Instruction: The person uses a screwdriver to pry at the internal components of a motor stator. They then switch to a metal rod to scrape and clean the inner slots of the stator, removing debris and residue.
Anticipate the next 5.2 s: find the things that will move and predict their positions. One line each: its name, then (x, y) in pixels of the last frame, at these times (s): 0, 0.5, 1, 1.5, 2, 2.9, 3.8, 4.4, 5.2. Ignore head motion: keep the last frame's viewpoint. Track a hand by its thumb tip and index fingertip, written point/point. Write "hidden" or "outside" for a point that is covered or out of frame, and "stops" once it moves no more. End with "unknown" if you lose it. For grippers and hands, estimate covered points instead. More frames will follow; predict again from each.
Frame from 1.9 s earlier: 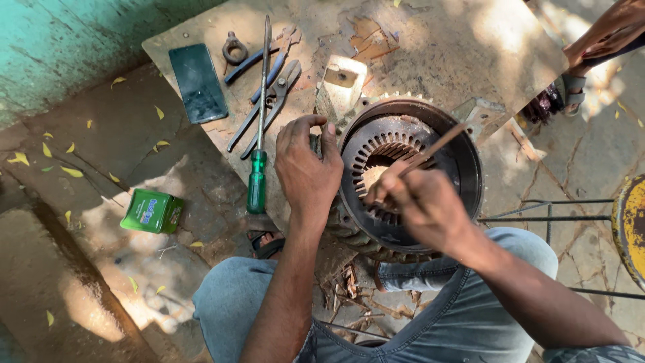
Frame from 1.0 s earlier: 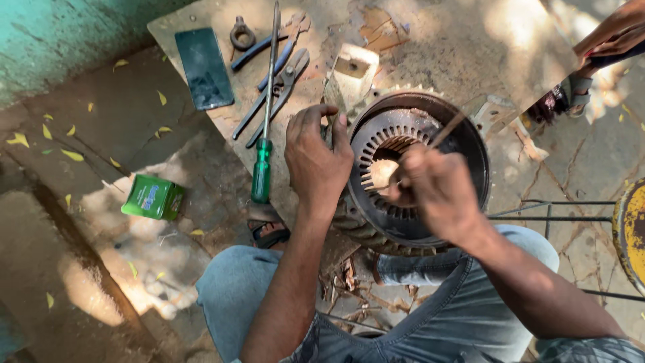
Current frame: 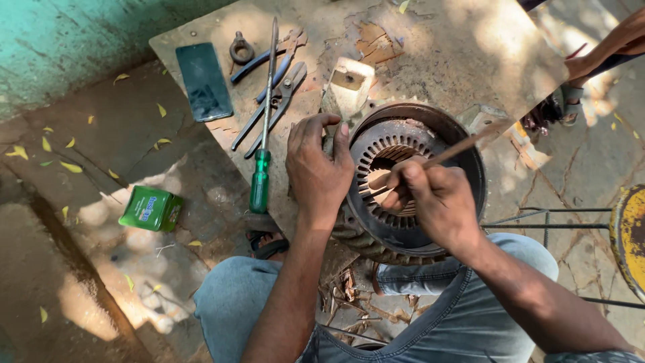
thin rusty metal blade: (439, 158) (380, 157) (367, 189) (347, 190) (368, 190) (348, 179) (385, 203) (374, 199) (354, 195)
left hand: (345, 124)/(340, 119) (375, 185)/(371, 170) (388, 190)/(381, 184) (377, 181)/(377, 173) (390, 188)/(391, 179) (368, 194)/(376, 184) (389, 198)/(390, 193) (391, 185)/(385, 186) (374, 187)/(367, 184)
right hand: (411, 167)/(393, 184) (404, 173)/(390, 139) (448, 101)/(444, 99) (452, 94)/(446, 100) (452, 97)/(445, 106) (452, 93)/(441, 103) (450, 96)/(440, 104) (450, 99)/(439, 108) (447, 96)/(435, 103)

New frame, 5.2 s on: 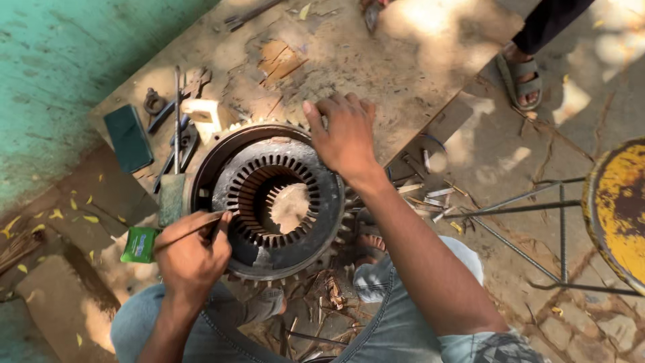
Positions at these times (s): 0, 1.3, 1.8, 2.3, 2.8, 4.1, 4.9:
thin rusty metal blade: (197, 229) (194, 222) (192, 229) (175, 220) (158, 200) (190, 216) (187, 217)
left hand: (225, 217)/(222, 215) (217, 215)/(216, 213) (205, 212)/(202, 215) (214, 215)/(209, 217) (209, 210)/(211, 208) (216, 211)/(215, 209) (221, 208)/(218, 210)
right hand: (309, 107)/(319, 113) (316, 112)/(326, 116) (310, 109)/(322, 112) (313, 102)/(324, 111) (316, 103)/(325, 111) (319, 111)/(326, 119) (323, 108)/(328, 120)

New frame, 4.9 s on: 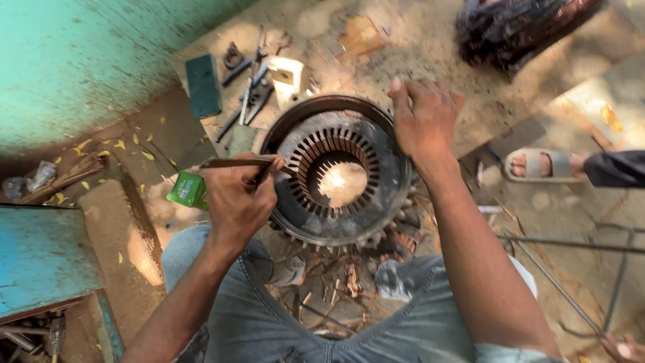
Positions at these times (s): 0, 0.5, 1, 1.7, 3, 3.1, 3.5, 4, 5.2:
thin rusty metal blade: (247, 163) (241, 154) (161, 153) (217, 124) (256, 149) (261, 157) (111, 142) (233, 162) (243, 157)
left hand: (279, 162)/(275, 163) (268, 159)/(264, 160) (234, 145)/(234, 141) (261, 158)/(264, 160) (267, 160)/(272, 160) (265, 162)/(270, 161) (213, 151)/(220, 149) (267, 154)/(268, 147) (262, 155)/(270, 144)
right hand: (395, 82)/(393, 97) (383, 74)/(386, 87) (389, 77)/(388, 92) (387, 77)/(386, 92) (385, 76)/(383, 88) (385, 77)/(383, 90) (381, 79)/(380, 90) (387, 81)/(384, 94) (382, 72)/(380, 89)

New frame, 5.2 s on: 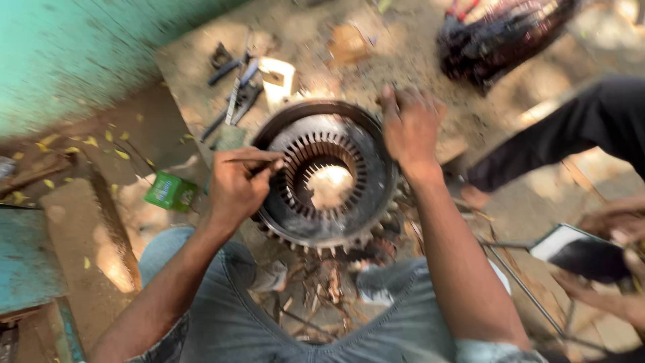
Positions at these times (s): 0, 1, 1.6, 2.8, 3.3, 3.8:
thin rusty metal blade: (252, 160) (243, 146) (263, 122) (246, 146) (223, 123) (244, 153)
left hand: (270, 160)/(279, 149) (268, 157)/(277, 148) (281, 156)/(283, 157) (262, 136)/(267, 144) (258, 133)/(262, 133) (268, 156)/(279, 141)

